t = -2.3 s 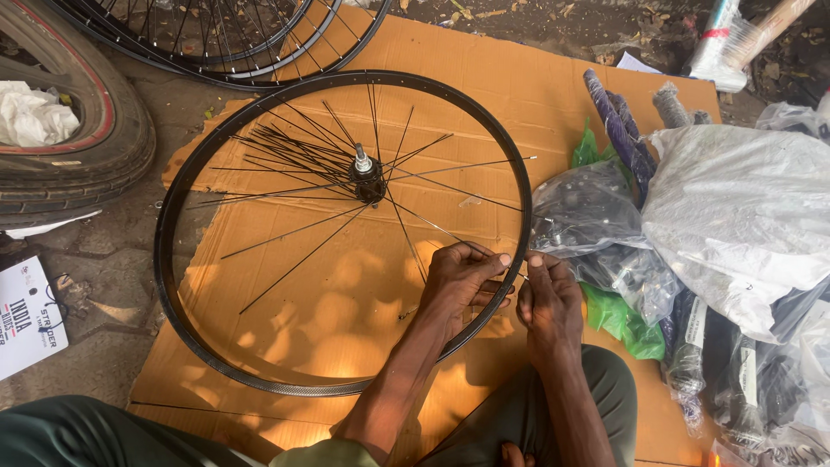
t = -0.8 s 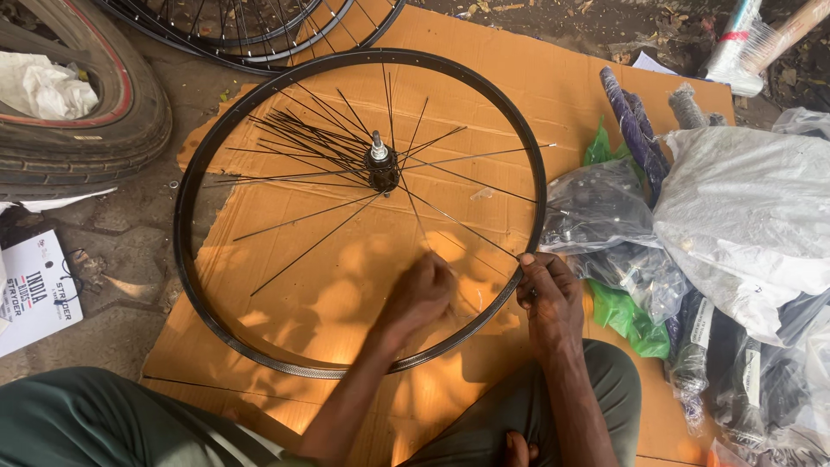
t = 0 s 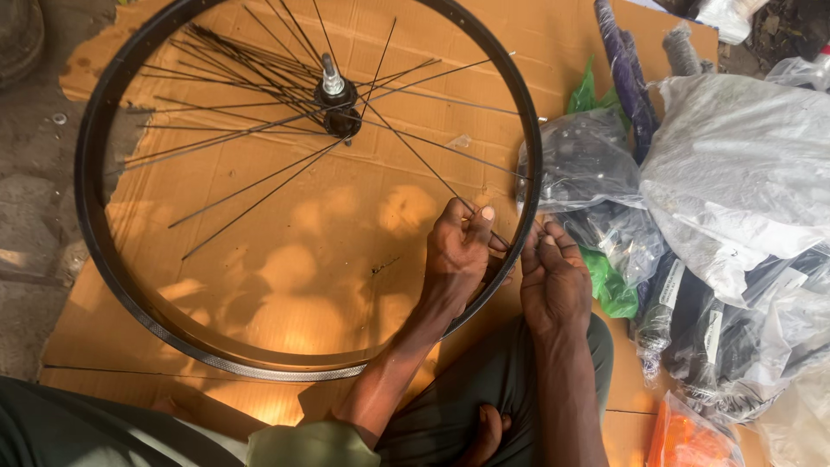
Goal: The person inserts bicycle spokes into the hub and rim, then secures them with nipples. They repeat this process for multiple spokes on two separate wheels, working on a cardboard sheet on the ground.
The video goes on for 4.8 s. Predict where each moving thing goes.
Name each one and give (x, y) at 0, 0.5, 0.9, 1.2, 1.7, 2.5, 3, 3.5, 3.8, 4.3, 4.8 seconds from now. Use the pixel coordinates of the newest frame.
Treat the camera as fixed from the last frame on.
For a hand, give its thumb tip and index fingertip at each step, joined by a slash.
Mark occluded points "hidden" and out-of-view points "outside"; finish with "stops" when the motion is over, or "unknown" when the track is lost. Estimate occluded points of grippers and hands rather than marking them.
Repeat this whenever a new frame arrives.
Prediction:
black bicycle wheel with hub and spokes: (311, 169) (294, 169) (294, 174) (287, 160) (309, 166) (322, 166) (325, 162) (318, 161) (320, 162) (332, 160) (330, 161)
handful of small silver spoke nipples: hidden (547, 253) (535, 248) hidden hidden hidden hidden (527, 266) (504, 283) hidden hidden
left hand: (487, 208)/(486, 220) (482, 201)/(488, 217) (488, 203)/(489, 218) (498, 208)/(496, 227) (499, 203)/(480, 208) (488, 199)/(477, 206) (489, 199)/(482, 206) (485, 201)/(479, 206) (486, 198)/(482, 204) (338, 128)/(332, 104) (292, 111)/(301, 87)
right hand: (551, 238)/(549, 225) (578, 229)/(562, 229) (561, 225)/(541, 228) (542, 234)/(534, 233) (531, 247)/(527, 241) (530, 230)/(526, 226) (537, 227)/(523, 228) (540, 229)/(529, 227) (526, 238)/(491, 241) (496, 250)/(498, 218) (500, 245)/(499, 214)

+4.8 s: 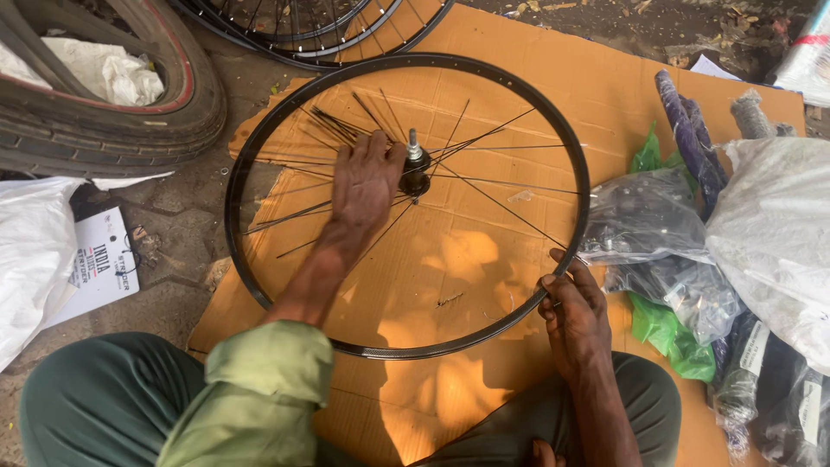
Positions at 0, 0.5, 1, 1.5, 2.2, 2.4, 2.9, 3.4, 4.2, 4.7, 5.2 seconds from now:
black bicycle wheel with hub and spokes: (407, 205) (413, 201) (409, 198) (410, 196) (406, 197) (402, 211) (395, 208) (400, 206) (390, 203) stops
left hand: (381, 167)/(389, 150) (382, 216)/(380, 190) (412, 204)/(418, 211) (412, 229)/(428, 206) (510, 260)/(505, 274) (525, 253)/(520, 267) (541, 248)/(530, 252) (545, 236)/(535, 247) (545, 249)/(536, 254) (545, 251)/(537, 256) (532, 233)/(526, 254)
right hand: (551, 280)/(552, 254) (554, 278)/(556, 246) (551, 278)/(554, 244) (553, 277)/(555, 242) (568, 271)/(567, 241) (594, 264)/(577, 252) (600, 276)/(600, 270) (589, 275)/(586, 276) (578, 280)/(576, 270) (583, 261)/(572, 264) (581, 264)/(577, 260)

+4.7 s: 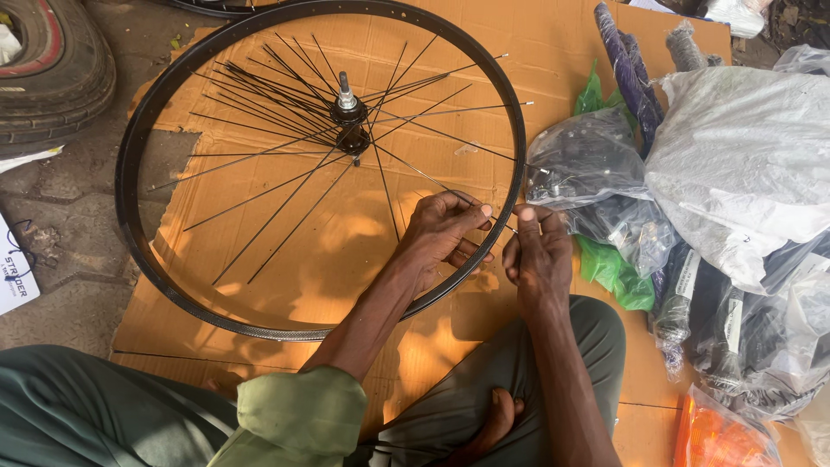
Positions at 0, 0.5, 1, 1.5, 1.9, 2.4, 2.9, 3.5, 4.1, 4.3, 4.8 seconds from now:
handful of small silver spoke nipples: hidden hidden (515, 250) (514, 235) (527, 241) (540, 247) hidden hidden hidden hidden hidden
left hand: (489, 205)/(482, 212) (475, 188)/(470, 211) (473, 190)/(471, 216) (440, 235)/(427, 230) (480, 213)/(475, 220) (490, 205)/(475, 209) (496, 201)/(480, 209) (496, 201)/(482, 214) (495, 203)/(482, 215) (497, 204)/(482, 216) (479, 186)/(481, 213)
right hand: (527, 213)/(517, 216) (525, 216)/(522, 212) (537, 208)/(510, 214) (525, 211)/(510, 209) (542, 222)/(544, 203) (564, 224)/(549, 224) (544, 225)/(536, 229) (520, 238)/(518, 226) (517, 227)/(514, 218) (525, 218)/(512, 221) (527, 226)/(518, 222)

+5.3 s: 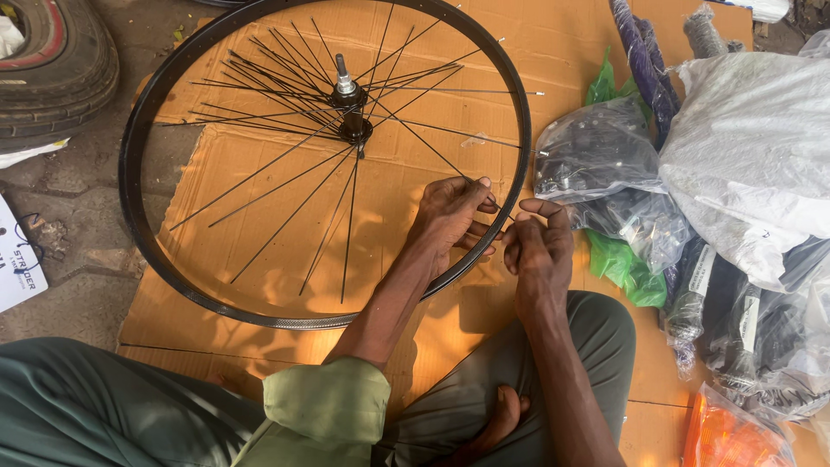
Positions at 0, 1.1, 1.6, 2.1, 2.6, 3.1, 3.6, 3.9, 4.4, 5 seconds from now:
black bicycle wheel with hub and spokes: (326, 156) (330, 154) (334, 154) (353, 145) (350, 156) (356, 162) (351, 159) (349, 163) (347, 161) (335, 162)
handful of small silver spoke nipples: hidden (517, 256) hidden hidden hidden hidden hidden hidden hidden (533, 239)
left hand: (486, 179)/(489, 205) (485, 180)/(484, 196) (368, 179)/(336, 139) (419, 192)/(402, 188) (402, 173)/(404, 169) (319, 134)/(305, 108) (290, 134)/(298, 109) (307, 164)/(315, 139) (356, 173)/(362, 174) (463, 212)/(466, 223)
right hand: (524, 212)/(521, 210) (532, 211)/(519, 212) (492, 224)/(505, 187) (502, 226)/(522, 180) (508, 229)/(525, 183) (508, 231)/(519, 188) (511, 229)/(520, 184) (508, 232)/(518, 187) (508, 231)/(518, 186) (542, 209)/(538, 190)

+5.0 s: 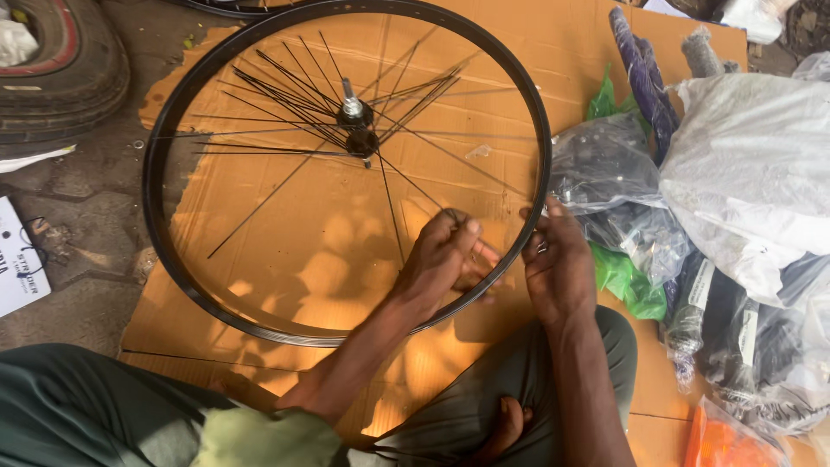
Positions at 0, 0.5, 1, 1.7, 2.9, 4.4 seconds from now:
black bicycle wheel with hub and spokes: (348, 170) (352, 175) (351, 180) (333, 172) (339, 176) (338, 186)
handful of small silver spoke nipples: (541, 248) hidden hidden (542, 271) hidden hidden
left hand: (473, 220)/(476, 231) (499, 205)/(493, 209) (499, 204)/(492, 209) (505, 209)/(500, 219) (494, 201)/(498, 221) (496, 211)/(492, 222)
right hand: (551, 219)/(545, 200) (573, 237)/(573, 230) (571, 229)/(563, 229) (541, 244)/(538, 235) (543, 228)/(537, 225) (563, 244)/(571, 224)

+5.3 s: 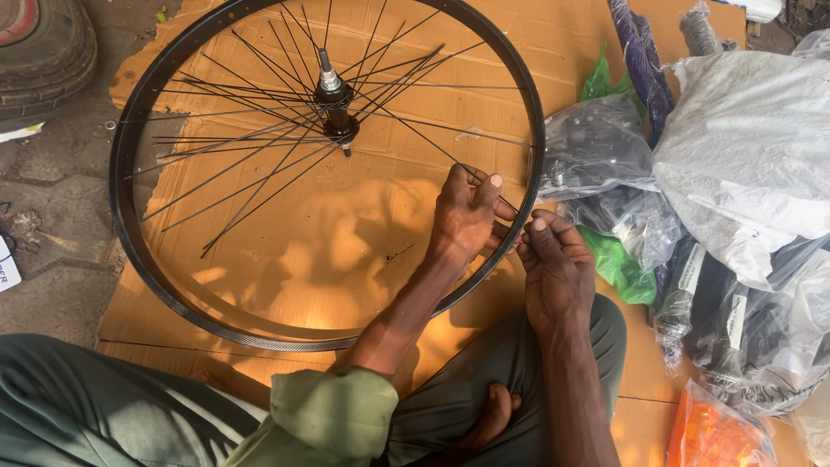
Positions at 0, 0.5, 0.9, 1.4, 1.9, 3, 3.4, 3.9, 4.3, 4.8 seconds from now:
black bicycle wheel with hub and spokes: (328, 163) (318, 157) (316, 156) (317, 155) (320, 157) (339, 157) stops
left hand: (499, 176)/(487, 186) (499, 183)/(489, 192) (499, 186)/(489, 195) (498, 188)/(488, 196) (477, 159)/(480, 190) (335, 159)/(308, 127) (358, 191)/(344, 178) (357, 127)/(353, 110) (305, 111)/(309, 95) (289, 106)/(293, 104)
right hand: (541, 224)/(538, 221) (531, 225)/(531, 215) (525, 220)/(522, 211) (534, 207)/(528, 205) (531, 203)/(528, 202) (518, 215)/(506, 196) (506, 226)/(510, 178) stops

